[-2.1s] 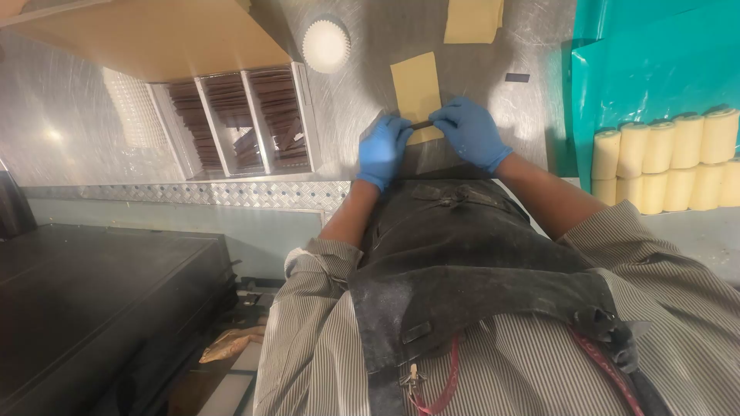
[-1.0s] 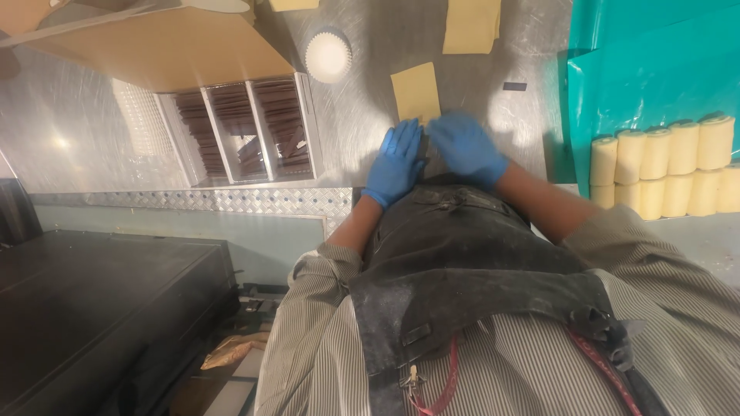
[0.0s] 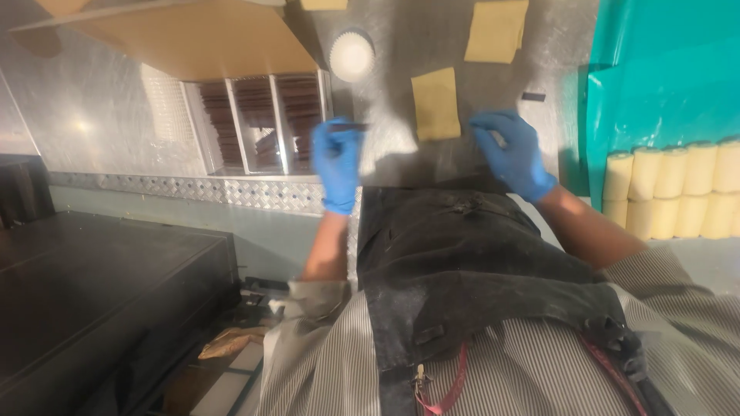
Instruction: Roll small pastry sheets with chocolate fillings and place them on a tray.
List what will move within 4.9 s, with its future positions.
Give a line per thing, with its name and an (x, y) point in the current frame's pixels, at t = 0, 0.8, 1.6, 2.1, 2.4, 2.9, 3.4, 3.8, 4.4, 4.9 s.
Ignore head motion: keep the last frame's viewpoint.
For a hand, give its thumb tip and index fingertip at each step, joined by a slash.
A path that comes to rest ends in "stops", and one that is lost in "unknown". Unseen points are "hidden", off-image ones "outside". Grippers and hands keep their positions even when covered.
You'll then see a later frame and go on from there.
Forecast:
pale yellow pastry sheet: (436, 104) (436, 104) (439, 107) (440, 102) (446, 102) (445, 100) (438, 94) (425, 80) (392, 142) (558, 117)
dark chocolate stick: (349, 127) (433, 133) hidden hidden hidden hidden hidden hidden hidden hidden
left hand: (349, 131)/(337, 117) (421, 144)/(423, 124) (435, 143)/(441, 128) (437, 136)/(444, 118) (438, 129)/(447, 110) (446, 126)/(448, 106) (432, 100)/(429, 90) (395, 137)/(386, 119) (379, 127)/(369, 97) (507, 60)/(581, 9)
right hand: (476, 130)/(473, 120) (444, 132)/(442, 127) (446, 143)/(446, 128) (445, 118)/(451, 116) (452, 132)/(455, 117) (450, 103)/(453, 100) (453, 91)/(451, 86) (407, 94)/(415, 47) (377, 156)/(383, 157) (534, 136)/(511, 104)

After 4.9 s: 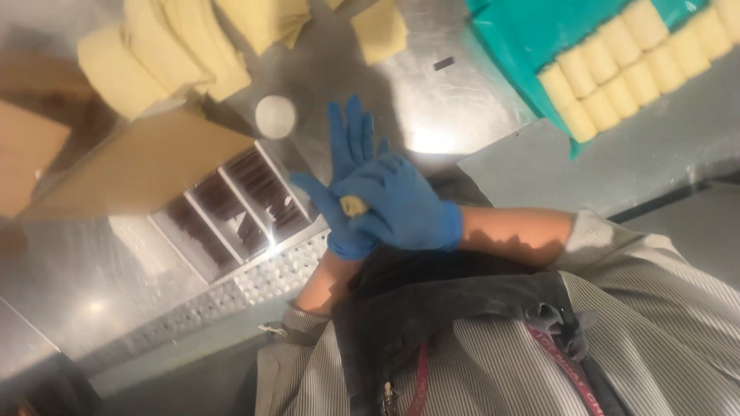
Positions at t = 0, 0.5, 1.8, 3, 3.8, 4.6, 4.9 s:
pale yellow pastry sheet: (354, 206) (590, 19) hidden hidden hidden hidden hidden
long pale yellow pastry sheet: (379, 31) (379, 31) (379, 31) (297, 146) (308, 151) (335, 153) (335, 157)
left hand: (302, 180)/(338, 113) (413, 150)/(415, 126) (244, 272)/(249, 270) (300, 209)/(308, 197) (303, 219)/(294, 185) (350, 189)/(348, 169) (264, 226)/(256, 196)
right hand: (351, 223)/(337, 195) (592, 18)/(596, 1) (388, 157)/(381, 144) (344, 100)/(345, 103) (352, 158)/(354, 150) (359, 209)/(355, 194) (394, 136)/(381, 119)

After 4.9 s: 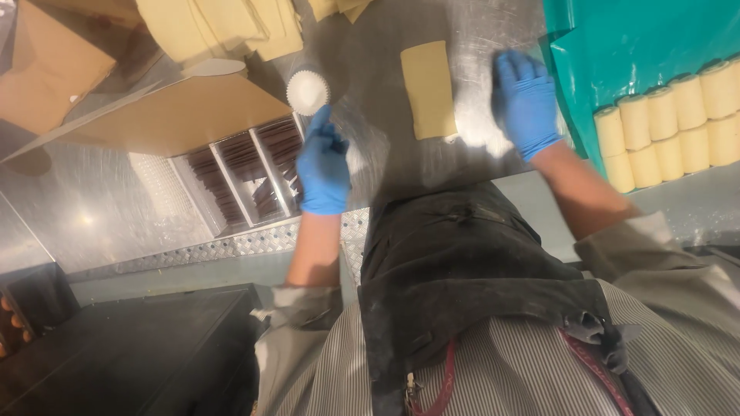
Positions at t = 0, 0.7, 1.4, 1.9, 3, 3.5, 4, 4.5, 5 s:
short chocolate stick piece: hidden hidden (485, 99) hidden (437, 116) (441, 118) (438, 117) hidden hidden
left hand: (329, 142)/(327, 108) (410, 120)/(410, 111) (415, 125)/(413, 118) (414, 129)/(411, 118) (412, 117)/(412, 117) (414, 120)/(414, 126) (427, 143)/(423, 120) (423, 137)/(422, 118) (438, 149)/(437, 121)
right hand: (500, 78)/(498, 51) (488, 90)/(491, 91) (492, 102)/(493, 101) (495, 177)/(497, 150) (445, 116)/(442, 111) (446, 116)/(445, 112) (441, 147)/(438, 119) (441, 114)/(446, 112) (436, 154)/(436, 125)

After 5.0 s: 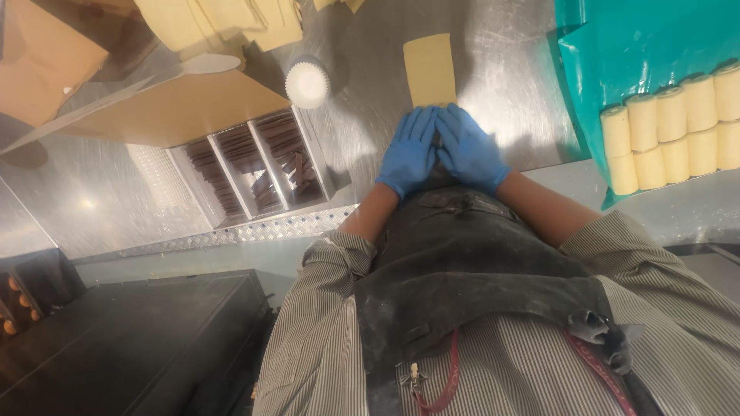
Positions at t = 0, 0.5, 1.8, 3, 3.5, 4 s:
left hand: (438, 140)/(438, 112) (325, 160)/(311, 147) (408, 124)/(408, 112) (422, 106)/(426, 99) (424, 109)/(432, 84) (432, 117)/(434, 93)
right hand: (436, 145)/(436, 115) (442, 144)/(446, 114) (451, 105)/(444, 97) (446, 101)/(445, 98) (444, 106)/(436, 83) (443, 95)/(441, 88)

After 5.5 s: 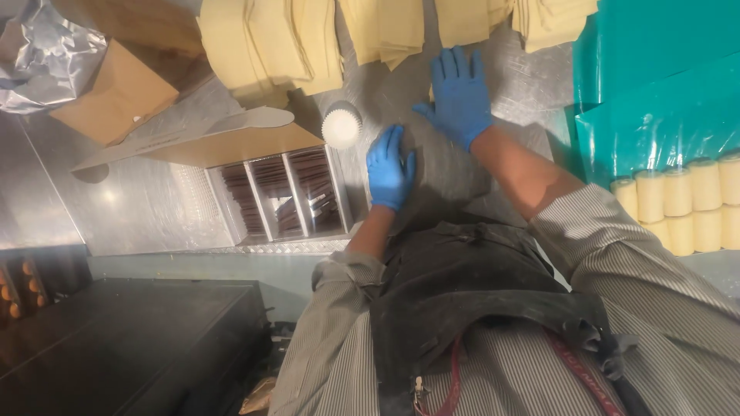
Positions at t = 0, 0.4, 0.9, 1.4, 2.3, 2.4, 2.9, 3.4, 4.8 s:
long pale yellow pastry sheet: (445, 91) (447, 99) (469, 168) (615, 137) (708, 92) (698, 91) hidden hidden hidden
pale yellow pastry sheet: hidden hidden hidden hidden hidden hidden hidden outside (475, 147)
dark chocolate stick: hidden hidden hidden hidden hidden hidden hidden (320, 187) (463, 187)
left hand: (412, 154)/(398, 129) (420, 142)/(410, 121) (419, 116)/(478, 80) (644, 69)/(671, 108) (388, 122)/(387, 111) (300, 123)/(302, 125) (299, 166)/(316, 167) (323, 204)/(319, 193) (448, 189)/(458, 182)
right hand: (414, 103)/(437, 57) (425, 112)/(444, 90) (437, 202)/(489, 105) (605, 135)/(608, 112) (703, 94)/(725, 60) (700, 99)/(724, 70) (566, 126)/(567, 116) (486, 14)/outside (502, 170)/(493, 163)

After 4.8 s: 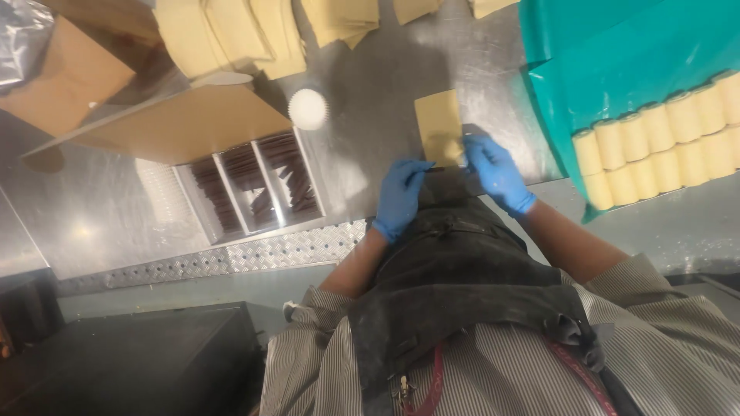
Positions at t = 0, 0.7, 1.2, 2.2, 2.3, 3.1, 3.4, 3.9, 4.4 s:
pale yellow pastry sheet: (441, 127) (420, 132) (420, 132) (423, 125) (422, 125) (416, 141) stops
dark chocolate stick: (435, 169) (425, 153) (421, 157) (426, 150) hidden hidden hidden hidden hidden
dark chocolate stick: hidden hidden hidden hidden hidden hidden hidden (259, 190) (417, 146)
left hand: (421, 173)/(429, 165) (410, 158)/(410, 155) (406, 160)/(399, 155) (410, 155)/(407, 149) (409, 157)/(402, 144) (392, 180)/(386, 151) (293, 204)/(285, 191) (268, 197)/(251, 192) (414, 154)/(406, 144)
right hand: (470, 147)/(461, 141) (438, 143)/(439, 140) (433, 153)/(432, 150) (435, 152)/(439, 146) (433, 151)/(438, 141) (430, 190)/(430, 166) (451, 176)/(452, 162) (456, 172)/(456, 161) (431, 152)/(424, 145)

